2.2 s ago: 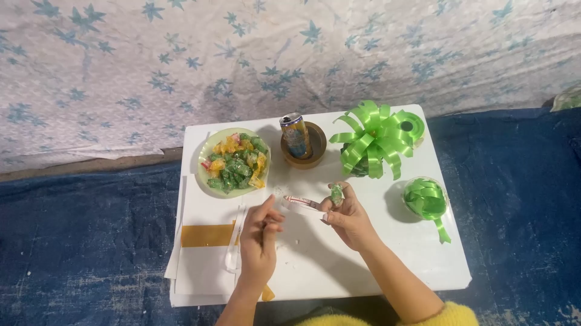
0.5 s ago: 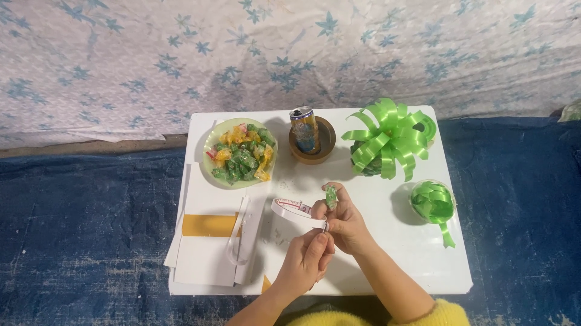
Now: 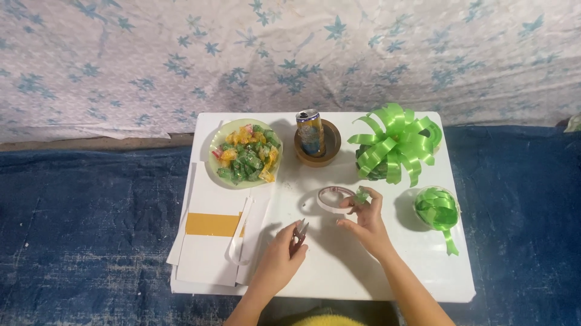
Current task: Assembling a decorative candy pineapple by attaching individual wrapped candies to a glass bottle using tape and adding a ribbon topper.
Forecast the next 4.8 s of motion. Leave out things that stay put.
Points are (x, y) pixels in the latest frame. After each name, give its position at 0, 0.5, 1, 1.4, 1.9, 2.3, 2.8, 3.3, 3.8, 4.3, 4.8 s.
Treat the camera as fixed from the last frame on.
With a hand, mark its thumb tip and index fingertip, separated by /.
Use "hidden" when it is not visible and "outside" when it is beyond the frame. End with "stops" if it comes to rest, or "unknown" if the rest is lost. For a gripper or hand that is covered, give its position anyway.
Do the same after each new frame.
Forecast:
red-handled thread snips: (298, 238) (250, 221) (250, 227) (250, 227) (250, 227) (250, 227) (250, 227) (261, 217) (258, 225) (316, 220) (321, 221)
green wrapped candy: (361, 197) (344, 201) (330, 185) (333, 189) (334, 189) (316, 190) (325, 202) (331, 195) (325, 196) (324, 199) (327, 202)
left hand: (304, 246)/(301, 223) (255, 225)/(243, 202) (315, 208)/(323, 204) (325, 218)/(328, 216) (305, 204)/(306, 203) (316, 197)/(302, 182) (321, 205)/(308, 182) (271, 228)/(251, 197) (259, 231)/(239, 199) (318, 231)/(297, 193) (323, 230)/(297, 191)
right hand: (339, 222)/(360, 190) (324, 232)/(341, 197) (313, 215)/(325, 177) (321, 221)/(331, 181) (339, 199)/(332, 179) (311, 219)/(321, 182) (328, 200)/(327, 199) (341, 192)/(339, 194) (328, 202)/(330, 186) (326, 204)/(321, 197) (328, 206)/(324, 198)

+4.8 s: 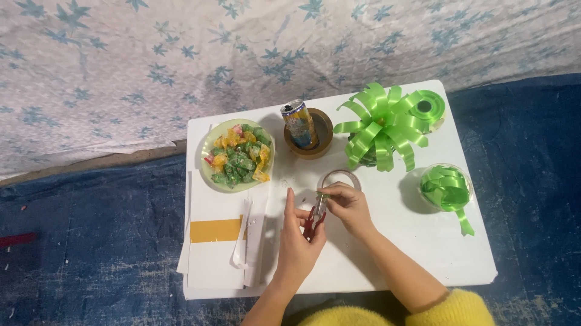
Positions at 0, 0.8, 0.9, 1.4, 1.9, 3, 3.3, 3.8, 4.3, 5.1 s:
red-handled thread snips: (313, 220) (270, 218) (280, 217) (304, 212) (298, 206) (256, 211) (263, 213) (262, 216) (287, 237) (302, 227)
left hand: (321, 227)/(289, 190) (268, 212)/(248, 182) (284, 216)/(257, 184) (316, 208)/(277, 186) (306, 204)/(274, 178) (268, 210)/(225, 188) (274, 220)/(235, 183) (277, 215)/(230, 185) (286, 245)/(274, 202) (315, 226)/(316, 200)
right hand: (325, 200)/(320, 193) (322, 202)/(318, 198) (321, 201)/(318, 195) (320, 207)/(317, 195) (316, 209)/(315, 198) (334, 197)/(326, 187) (337, 196)/(327, 185) (339, 195)/(329, 185) (339, 194)/(332, 184) (320, 201)/(319, 188)

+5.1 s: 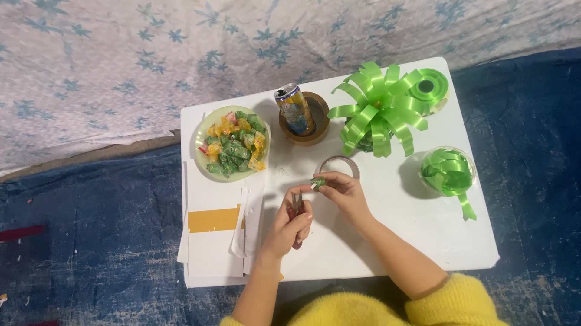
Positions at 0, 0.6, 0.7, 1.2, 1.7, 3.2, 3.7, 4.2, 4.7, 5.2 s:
red-handled thread snips: (297, 216) (295, 209) (294, 209) (298, 212) (279, 199) (296, 204) stops
green wrapped candy: (319, 183) (317, 186) (318, 186) (324, 184) (331, 182) (314, 191) (312, 190) (315, 192) stops
left hand: (311, 214)/(312, 188) (310, 210)/(313, 187) (309, 210)/(312, 187) (314, 213)/(321, 193) (290, 195)/(287, 191) (306, 194)/(308, 192) stops
right hand: (316, 188)/(315, 175) (313, 192)/(311, 180) (315, 192)/(312, 180) (321, 186)/(320, 184) (333, 177)/(330, 178) (316, 189)/(316, 192) (312, 192)/(313, 193) stops

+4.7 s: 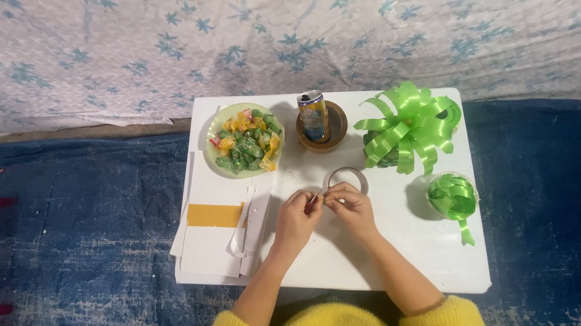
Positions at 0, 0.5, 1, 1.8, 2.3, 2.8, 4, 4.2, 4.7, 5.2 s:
red-handled thread snips: (311, 204) (312, 204) (315, 205) (293, 204) (239, 216) (233, 235) (241, 225) stops
green wrapped candy: (325, 200) (326, 202) (328, 200) (332, 200) (332, 195) (333, 197) (327, 199) (327, 199) (333, 209) (316, 184)
candy pineapple bottle with ribbon topper: (390, 144) (390, 144) (390, 144) (390, 144) (390, 144) (390, 144) (390, 144) (390, 144) (402, 126) (379, 140)
left hand: (317, 203)/(318, 201) (318, 202)/(318, 200) (320, 201)/(319, 202) (303, 202)/(303, 203) (242, 222)/(241, 205) (273, 213)/(276, 197) (324, 206)/(328, 204) (326, 208)/(328, 204) (331, 212)/(329, 208) (316, 188)/(310, 180)
right hand: (326, 201)/(325, 200) (326, 201)/(326, 200) (326, 201)/(326, 199) (335, 195)/(338, 198) (340, 189)/(340, 190) (338, 189)/(338, 192) (375, 188)/(371, 189) (384, 170)/(428, 147) (397, 134)/(423, 111) (387, 157)/(378, 129)

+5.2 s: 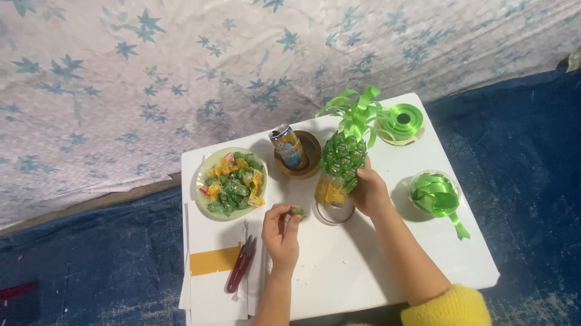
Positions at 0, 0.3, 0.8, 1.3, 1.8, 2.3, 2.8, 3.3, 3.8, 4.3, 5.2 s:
green wrapped candy: (297, 212) (310, 199) (314, 196) (312, 195) (315, 196) (316, 196) (317, 196) (319, 199) (314, 198) (317, 195) hidden
candy pineapple bottle with ribbon topper: (344, 158) (329, 163) (326, 167) (321, 168) (321, 170) (321, 170) (322, 170) (320, 172) (318, 173) (318, 173) (332, 162)
left hand: (297, 216)/(290, 209) (306, 202)/(300, 196) (311, 200)/(306, 194) (312, 200)/(306, 194) (314, 200)/(308, 194) (315, 200)/(310, 195) (316, 200)/(311, 195) (317, 202)/(313, 198) (313, 202)/(309, 197) (308, 200)/(309, 201) (332, 215)/(336, 201)
right hand: (356, 173)/(345, 148) (341, 167)/(334, 147) (341, 173)/(336, 149) (328, 205)/(338, 151) (328, 207)/(339, 152) (328, 208)/(340, 151) (328, 206)/(342, 150) (329, 210)/(336, 153) (326, 210)/(335, 153) (327, 211)/(334, 154) (348, 195)/(343, 149)

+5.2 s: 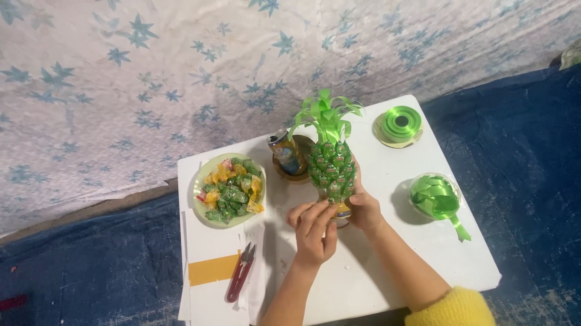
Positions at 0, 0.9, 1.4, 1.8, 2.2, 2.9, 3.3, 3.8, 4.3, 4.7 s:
candy pineapple bottle with ribbon topper: (331, 168) (345, 162) (346, 162) (337, 168) (338, 165) (334, 168) (339, 166) (340, 162) (338, 164) (333, 168)
left hand: (333, 222)/(336, 207) (345, 221)/(342, 201) (347, 225)/(345, 206) (345, 224)/(343, 202) (338, 232)/(337, 210) (329, 225)/(326, 209) (342, 224)/(343, 203) (346, 229)/(339, 204) (344, 226)/(343, 203) (339, 221)/(338, 203)
right hand: (349, 201)/(342, 153) (350, 198)/(361, 146) (349, 197)/(360, 149) (348, 201)/(351, 149) (345, 200)/(360, 146) (350, 201)/(348, 150) (351, 200)/(350, 151) (351, 197)/(357, 145) (351, 201)/(346, 154) (348, 203)/(342, 160)

